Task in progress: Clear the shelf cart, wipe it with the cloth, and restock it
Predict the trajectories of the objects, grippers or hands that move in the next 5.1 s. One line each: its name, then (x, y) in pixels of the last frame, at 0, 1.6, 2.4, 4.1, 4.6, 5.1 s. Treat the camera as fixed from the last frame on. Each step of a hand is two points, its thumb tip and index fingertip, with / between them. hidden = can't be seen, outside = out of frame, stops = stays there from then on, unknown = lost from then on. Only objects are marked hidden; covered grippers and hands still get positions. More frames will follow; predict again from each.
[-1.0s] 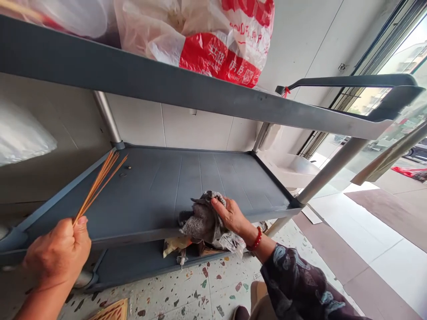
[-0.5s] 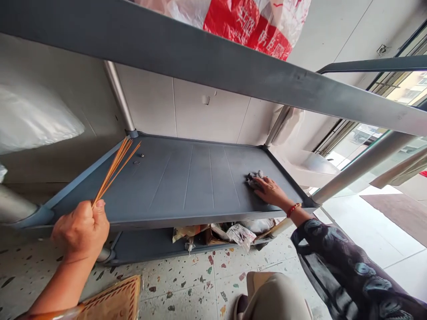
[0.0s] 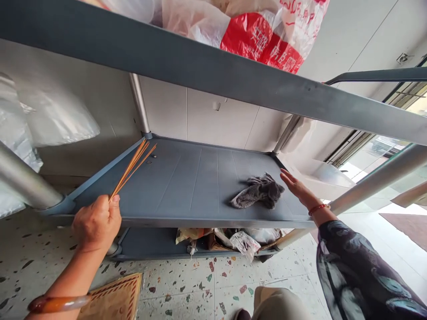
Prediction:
gray cloth: (259, 192) (286, 180) (261, 179) (194, 178) (84, 215) (157, 230)
bunch of bamboo skewers: (131, 171) hidden (124, 174) (125, 176) outside (58, 271)
right hand: (274, 176)/(273, 170) (288, 188)/(291, 177) (268, 183)/(267, 173) (191, 183)/(194, 172) (69, 211)/(83, 212) (172, 236)/(148, 243)

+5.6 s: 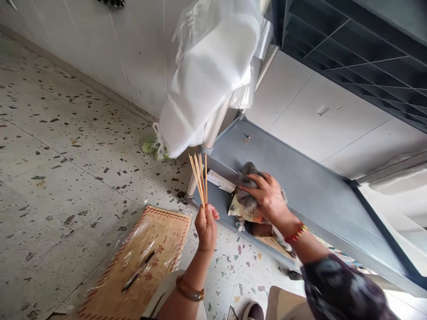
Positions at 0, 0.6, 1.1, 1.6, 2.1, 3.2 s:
gray cloth: (252, 185) (320, 227) (212, 162) (287, 234) (212, 196) (211, 221)
bunch of bamboo skewers: (201, 181) (205, 183) (192, 182) (180, 180) (168, 209) (173, 214)
right hand: (252, 193)/(240, 187) (324, 243)/(307, 233) (214, 167)/(201, 158) (286, 243)/(284, 236) (214, 199)/(209, 194) (222, 221)/(212, 212)

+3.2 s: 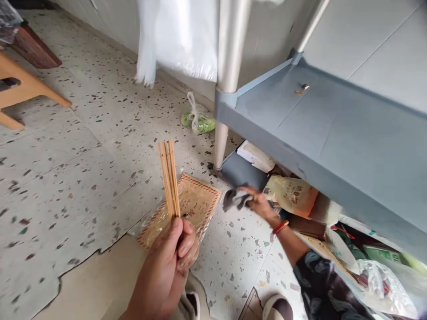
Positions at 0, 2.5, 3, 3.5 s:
gray cloth: (236, 198) (233, 247) stops
bunch of bamboo skewers: (170, 181) (159, 218) (148, 227) (133, 240)
pack of brown paper bags with striped border: (183, 213) (190, 230) (192, 231) (192, 252)
black pen: hidden (187, 239) (184, 238) (173, 255)
left hand: (184, 218)/(187, 236) (164, 233)/(167, 235) unknown
right hand: (249, 200)/(238, 189) (193, 242)/(201, 232) (199, 242)/(204, 232) (208, 263)/(206, 251)

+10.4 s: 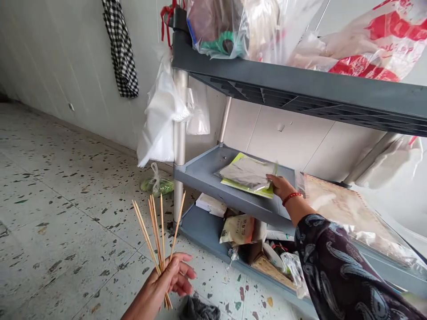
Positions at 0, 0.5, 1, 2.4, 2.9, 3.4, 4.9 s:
gray cloth: (199, 310) (199, 310) (199, 310) (199, 310) (199, 310) (199, 310) (173, 235)
bunch of bamboo skewers: (159, 248) (162, 235) (176, 235) (169, 230) (170, 234) (182, 248) (149, 277)
pack of brown paper bags with striped border: (347, 216) (347, 216) hidden (321, 213) (321, 213) (321, 213) hidden
green and gray plastic packet: (248, 173) (245, 172) (243, 172) (258, 172) (266, 177) stops
left hand: (179, 255)/(192, 262) (184, 242)/(192, 250) (192, 250)/(196, 264) (169, 256)/(178, 270) (166, 262)/(174, 275) (173, 278)/(173, 297) (149, 293)/(146, 311)

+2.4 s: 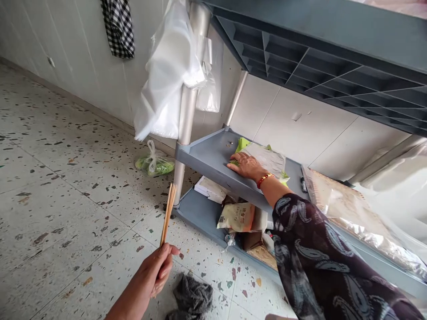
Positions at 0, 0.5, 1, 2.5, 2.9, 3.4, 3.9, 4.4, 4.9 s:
gray cloth: (191, 298) (191, 298) (191, 298) (170, 220) (172, 188) (181, 179) (184, 186) (151, 223) (155, 222)
bunch of bamboo skewers: (167, 216) (168, 220) (183, 237) (142, 259) (143, 257) (145, 257) (141, 265) (139, 266) (137, 266)
green and gray plastic packet: (263, 161) (270, 168) stops
left hand: (167, 245)/(177, 259) (165, 252)/(172, 265) (171, 268)/(171, 286) (142, 276)/(138, 293) (143, 273)/(142, 289) (143, 272)/(143, 287) (142, 276)/(141, 290) (138, 281)/(139, 294) (135, 282)/(137, 295)
right hand: (227, 164)/(229, 159) (235, 162)/(234, 155) (184, 224)/(179, 227) (181, 209)/(187, 197) (173, 189)/(180, 183) (191, 170)/(187, 163) (189, 180)/(190, 180) (170, 221)/(158, 211) (163, 236)/(152, 236)

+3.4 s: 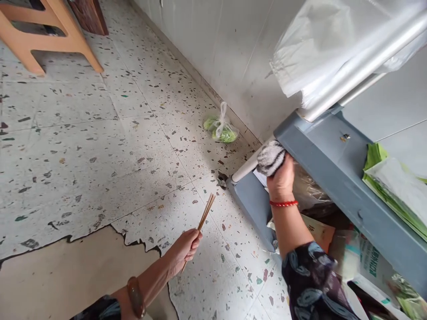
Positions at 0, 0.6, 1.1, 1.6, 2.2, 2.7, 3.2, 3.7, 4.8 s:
gray cloth: (270, 158) (269, 168) (220, 190) (219, 186) (245, 184) (254, 180) (232, 244) (266, 239) outside
bunch of bamboo skewers: (206, 214) (202, 220) (200, 219) (198, 218) (203, 218) (208, 219) (211, 220) (202, 220) (308, 275)
left hand: (204, 229)/(200, 239) (202, 231)/(199, 241) (199, 233)/(197, 243) (196, 232)/(195, 242) (201, 232)/(199, 241) (206, 234)/(203, 242) (208, 237)/(205, 244) (199, 238)/(198, 243) (301, 287)/(285, 289)
right hand: (286, 151)/(278, 139) (274, 162)/(269, 160) (234, 194)/(227, 180) (220, 202)/(211, 196) (246, 195)/(245, 188) (250, 187)/(253, 177) (250, 247)/(240, 232) (268, 255)/(259, 251) outside

